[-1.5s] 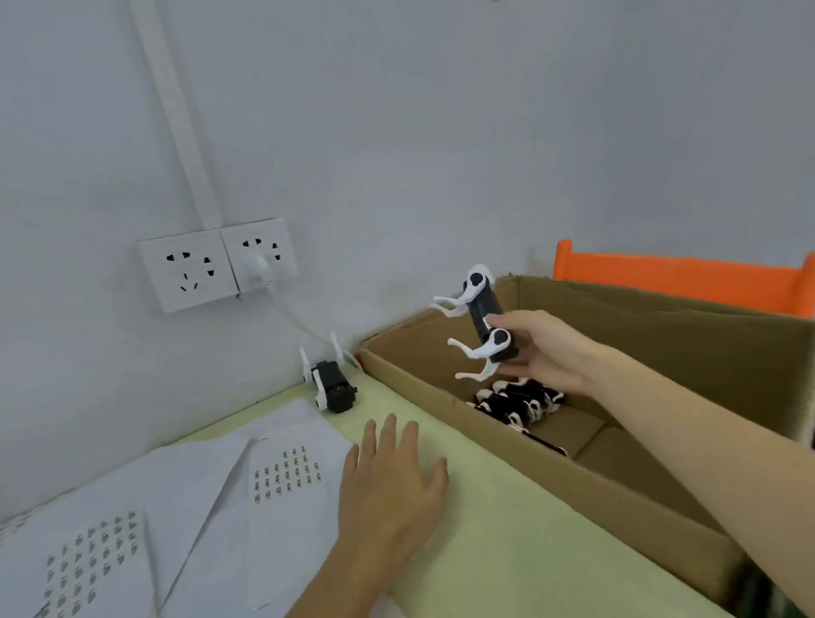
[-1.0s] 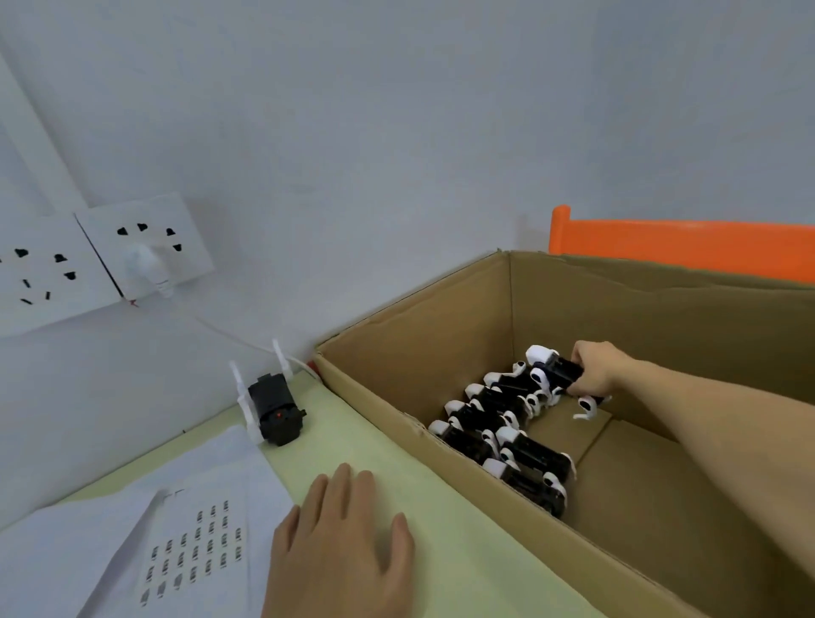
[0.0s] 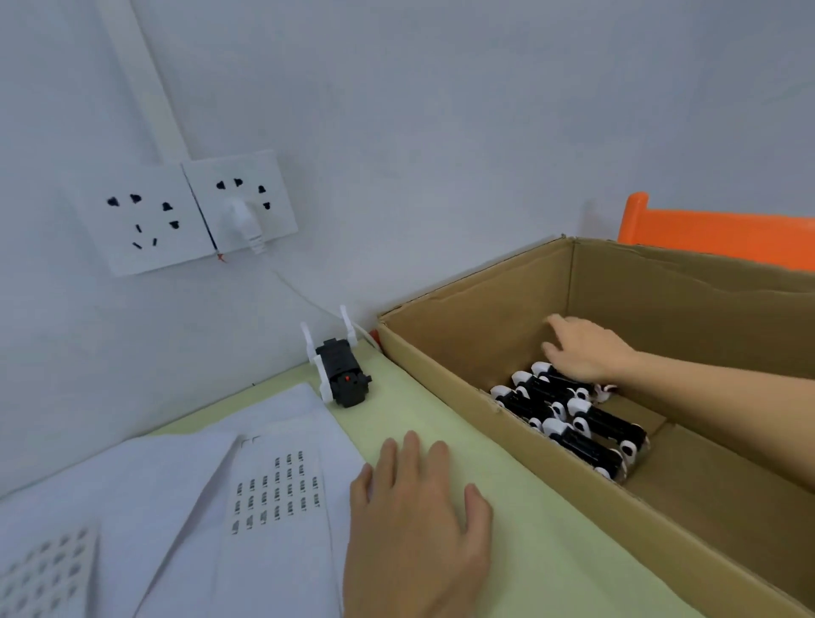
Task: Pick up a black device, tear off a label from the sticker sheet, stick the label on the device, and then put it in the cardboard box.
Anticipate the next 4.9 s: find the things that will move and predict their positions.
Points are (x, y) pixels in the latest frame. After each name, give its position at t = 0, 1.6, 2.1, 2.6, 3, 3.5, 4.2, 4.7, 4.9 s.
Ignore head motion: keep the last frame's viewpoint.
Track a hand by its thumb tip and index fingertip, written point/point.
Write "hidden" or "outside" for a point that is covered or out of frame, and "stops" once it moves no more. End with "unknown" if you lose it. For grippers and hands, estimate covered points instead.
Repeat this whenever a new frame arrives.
glossy white sticker sheet: (41, 586) (41, 586) (41, 586) outside outside outside outside outside outside

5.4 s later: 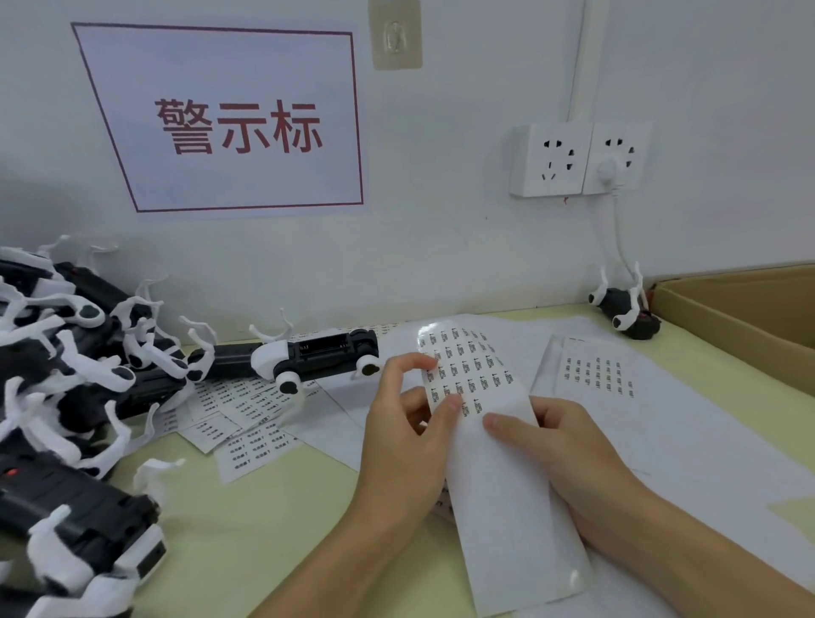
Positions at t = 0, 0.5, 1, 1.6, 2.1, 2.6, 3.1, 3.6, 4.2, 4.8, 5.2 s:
glossy white sticker sheet: (499, 459) (505, 470) (502, 485) (499, 475) (496, 480) (492, 465) (495, 470) (486, 474) stops
left hand: (453, 391)/(442, 366) (475, 412)/(488, 413) (462, 445)/(472, 447) (472, 412)/(483, 415) (471, 416)/(477, 425) (470, 410)/(477, 411) (464, 405)/(474, 411) (429, 380)/(431, 378) (458, 404)/(475, 389) (470, 405)/(483, 419) (463, 399)/(475, 414)
right hand: (482, 417)/(470, 413) (484, 413)/(475, 415) (482, 425)/(539, 462) (484, 419)/(498, 452) (480, 418)/(506, 456) (485, 415)/(481, 444) (483, 417)/(486, 444) (486, 412)/(523, 361) (489, 406)/(482, 417) stops

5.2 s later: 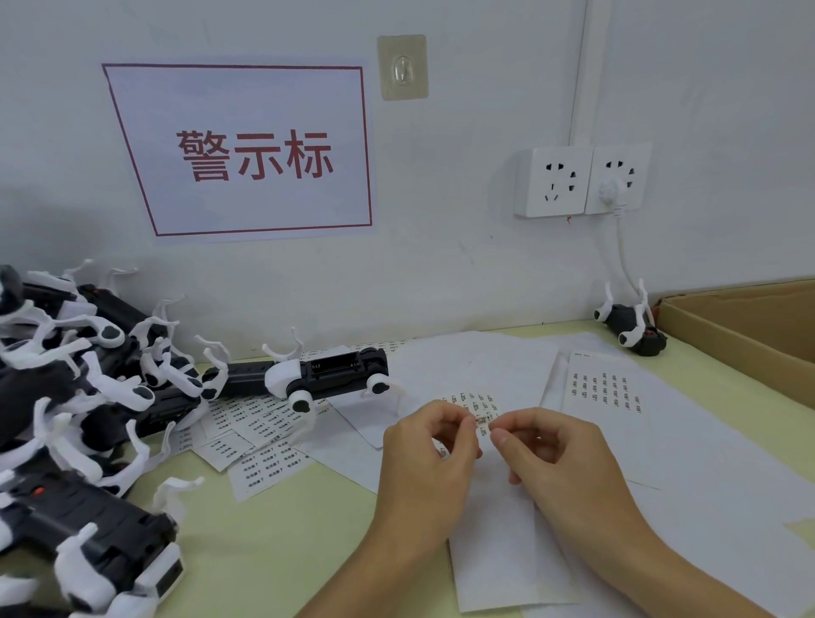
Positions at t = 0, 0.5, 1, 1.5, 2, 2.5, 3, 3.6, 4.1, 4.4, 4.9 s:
black robot dog toy with white legs: (334, 373) (334, 373) (334, 373) (334, 370) (344, 367) (446, 410) (424, 417) stops
small white label: (484, 429) (492, 426) (497, 426) (486, 432) (484, 430) (492, 427) (493, 427) (459, 381) (434, 388) stops
left hand: (471, 417)/(484, 432) (478, 420)/(490, 434) (458, 419)/(471, 450) (337, 394)/(334, 332) (359, 380)/(335, 379) (483, 429)/(435, 354) (467, 420)/(435, 349) (459, 424)/(441, 352) (455, 424)/(444, 352) stops
right hand: (493, 431)/(489, 435) (499, 429)/(497, 440) (504, 425)/(500, 436) (492, 431)/(491, 445) (490, 432)/(489, 444) (499, 428)/(495, 439) (499, 430)/(497, 442) (461, 379)/(463, 381) (428, 380)/(437, 386) (429, 383)/(442, 392) (426, 382)/(438, 393)

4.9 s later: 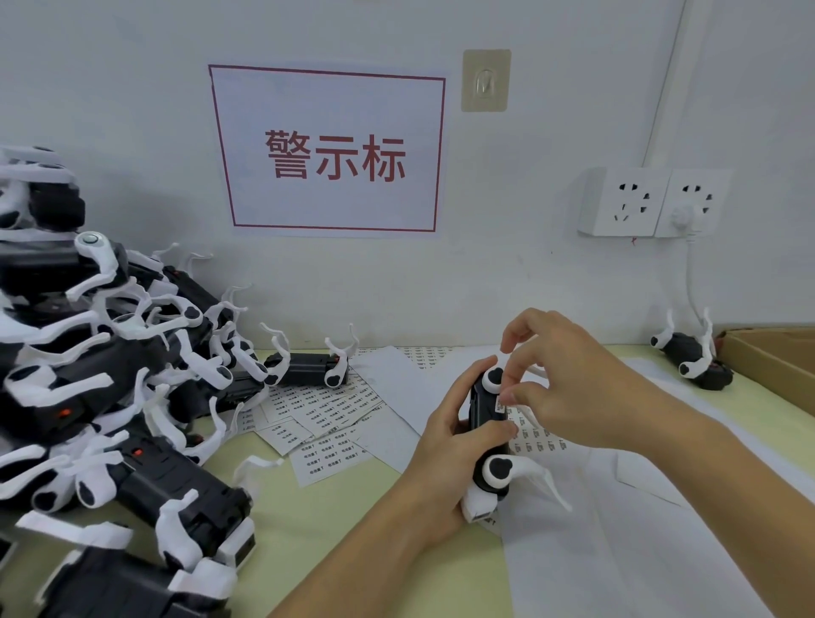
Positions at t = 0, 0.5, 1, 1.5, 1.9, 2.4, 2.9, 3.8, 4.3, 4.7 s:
left hand: (519, 431)/(511, 363) (518, 426)/(515, 362) (512, 413)/(513, 362) (507, 412)/(505, 361) (501, 411)/(501, 360) (500, 414)/(499, 360) (502, 413)/(504, 360) (499, 416)/(502, 360) (508, 421)/(506, 362) (511, 425)/(511, 366)
right hand: (491, 392)/(507, 404) (491, 390)/(505, 402) (489, 393)/(505, 406) (488, 390)/(497, 402) (486, 386)/(493, 402) (486, 389)/(495, 400) (489, 387)/(495, 396) (500, 381)/(505, 389) (477, 397)/(504, 370) (488, 403)/(500, 361)

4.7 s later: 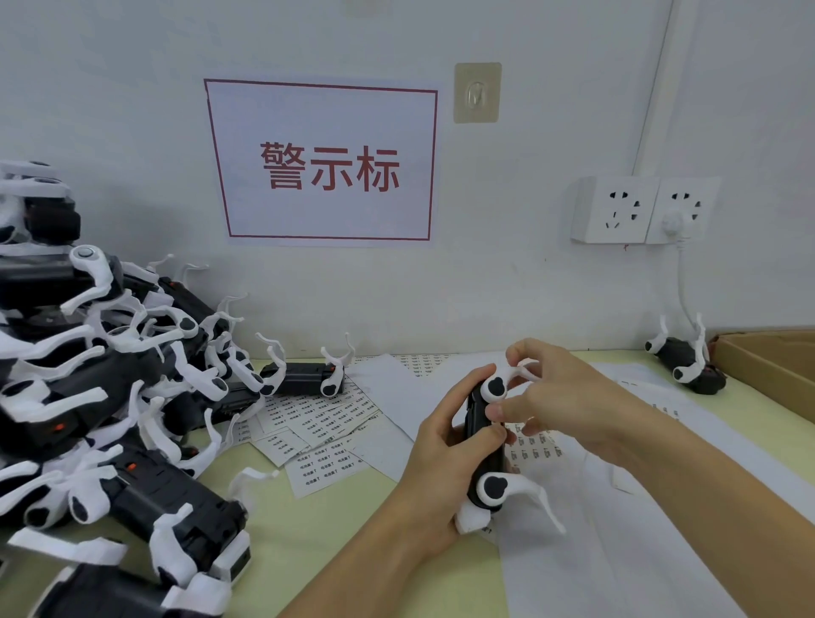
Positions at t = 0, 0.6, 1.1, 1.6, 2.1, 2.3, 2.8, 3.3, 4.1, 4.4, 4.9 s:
left hand: (506, 433)/(505, 374) (502, 432)/(506, 369) (505, 437)/(510, 368) (491, 445)/(518, 371) (483, 438)/(513, 371) (487, 433)/(512, 375) (498, 430)/(505, 370) (490, 410)/(498, 374) (488, 428)/(503, 374) stops
right hand: (483, 411)/(495, 369) (492, 417)/(474, 397) (492, 422)/(475, 403) (483, 415)/(476, 392) (483, 411)/(470, 389) (499, 411)/(476, 394) (482, 410)/(473, 387) (485, 429)/(474, 394) (492, 415)/(474, 393) (485, 409)/(471, 392) (487, 417)/(475, 399)

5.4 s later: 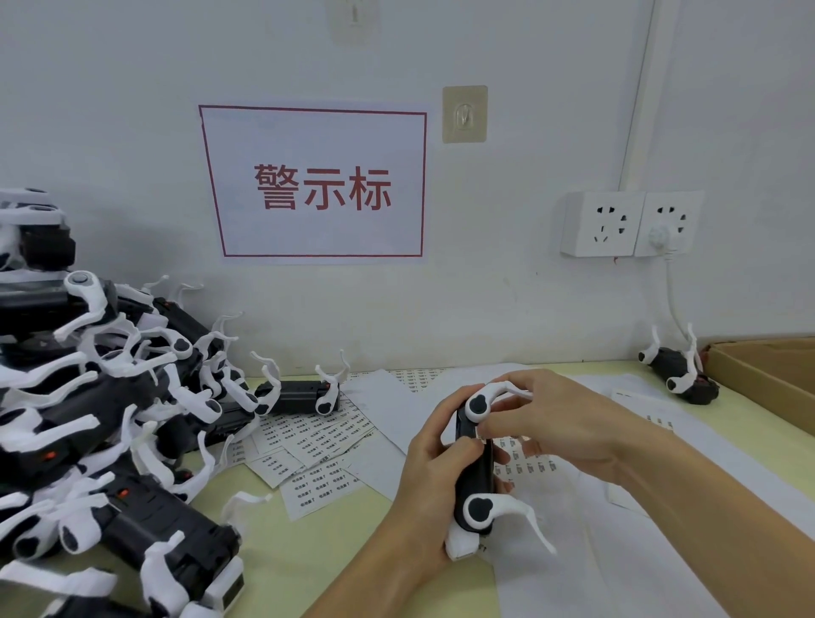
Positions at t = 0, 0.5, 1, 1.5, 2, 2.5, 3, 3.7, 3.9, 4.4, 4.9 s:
black robot dog toy with white legs: (474, 464) (486, 471) (493, 434) (479, 364) (460, 371) (472, 377) (472, 380) (464, 384) (468, 378) (490, 395) (589, 445)
small white label: (488, 437) (500, 443) (507, 407) (504, 356) (478, 368) (498, 379) (497, 386) (501, 391) (502, 393) (505, 397) (617, 446)
left hand: (486, 453)/(498, 392) (503, 462)/(472, 367) (522, 416)/(527, 382) (458, 364)/(436, 363) (417, 366)/(423, 349) (436, 372)/(430, 362) (437, 379)/(439, 365) (423, 400)/(421, 363) (426, 386)/(429, 355) (453, 377)/(445, 377) (518, 419)/(518, 406)
right hand: (477, 435)/(471, 419) (471, 406)/(463, 387) (486, 363)/(470, 380) (514, 325)/(503, 349) (496, 341)/(490, 357) (517, 354)/(493, 358) (513, 368)/(492, 349) (520, 430)/(501, 365) (526, 406)/(504, 351) (531, 371)/(513, 385) (629, 430)/(600, 447)

